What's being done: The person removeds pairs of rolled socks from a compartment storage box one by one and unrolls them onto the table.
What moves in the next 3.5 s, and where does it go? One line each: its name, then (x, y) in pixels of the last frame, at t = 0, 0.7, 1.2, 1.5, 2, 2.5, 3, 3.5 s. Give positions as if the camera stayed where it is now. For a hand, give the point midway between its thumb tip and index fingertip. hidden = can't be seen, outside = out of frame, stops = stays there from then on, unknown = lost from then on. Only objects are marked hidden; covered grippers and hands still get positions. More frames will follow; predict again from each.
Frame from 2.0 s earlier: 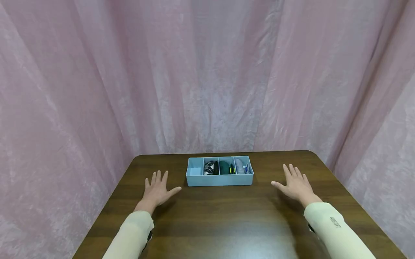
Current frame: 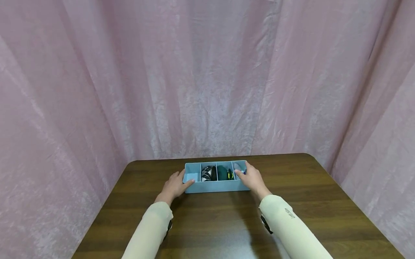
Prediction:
right hand: (239, 165) (238, 167) (238, 171) (239, 174) (238, 174) (238, 174) (238, 175) (238, 163)

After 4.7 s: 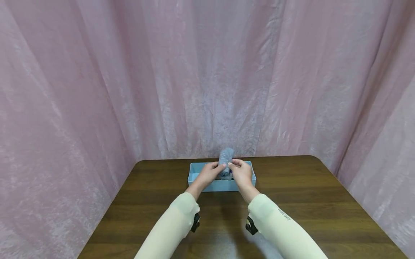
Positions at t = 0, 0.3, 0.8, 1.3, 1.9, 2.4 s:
gray sock with blue trim: (226, 160) (223, 165) (230, 178) (231, 181) (236, 188) (248, 200)
gray sock with blue trim: (226, 160) (223, 165) (230, 178) (231, 181) (236, 188) (248, 200)
left hand: (224, 164) (220, 166) (225, 176) (223, 174) (232, 184) (241, 197)
right hand: (227, 161) (226, 167) (230, 172) (236, 174) (240, 180) (249, 200)

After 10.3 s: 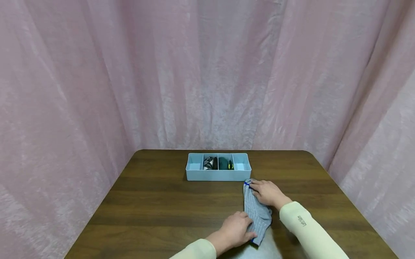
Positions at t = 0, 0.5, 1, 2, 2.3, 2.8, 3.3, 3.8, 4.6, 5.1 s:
gray sock with blue trim: (257, 212) (257, 212) (249, 210) (248, 207) (246, 208) (246, 206) (247, 207) (247, 207) stops
gray sock with blue trim: (257, 212) (257, 212) (249, 213) stops
left hand: (251, 230) (245, 229) (229, 219) (227, 212) (223, 207) (220, 200) (229, 207) (229, 204) (233, 200) (240, 209)
right hand: (249, 188) (257, 191) (263, 195) (264, 198) (268, 203) (269, 208) (263, 210) (263, 213) (259, 213) (255, 224)

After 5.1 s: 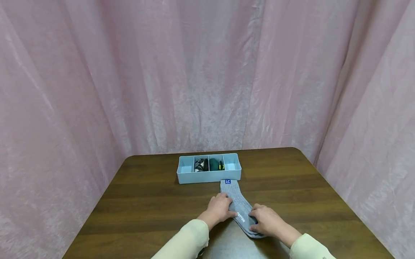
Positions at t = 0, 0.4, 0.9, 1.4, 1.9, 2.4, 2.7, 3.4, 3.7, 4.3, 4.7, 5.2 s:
gray sock with blue trim: (241, 208) (241, 208) (241, 209) (241, 210) (241, 210) (241, 210) (241, 210) (246, 208) (246, 208) (250, 208) (261, 210) (270, 215)
left hand: (232, 208) (232, 206) (231, 202) (221, 198) (223, 203) (224, 205) (225, 205) (225, 205) (229, 207) stops
right hand: (247, 222) (245, 224) (241, 220) (250, 199) (250, 198) (246, 202) (246, 203) (252, 201) (251, 202) (257, 200) (266, 203) (274, 207)

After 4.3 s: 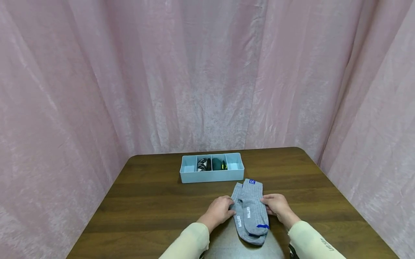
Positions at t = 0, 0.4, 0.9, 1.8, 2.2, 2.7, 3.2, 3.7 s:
gray sock with blue trim: (254, 207) (265, 209) (274, 214) (273, 215) (272, 219) stops
left hand: (232, 208) (232, 208) (232, 208) (233, 208) (234, 206) (229, 200) (222, 190) (205, 177)
right hand: (260, 199) (269, 203) (277, 206) (262, 210) (259, 204) (253, 196) (245, 187) (240, 180)

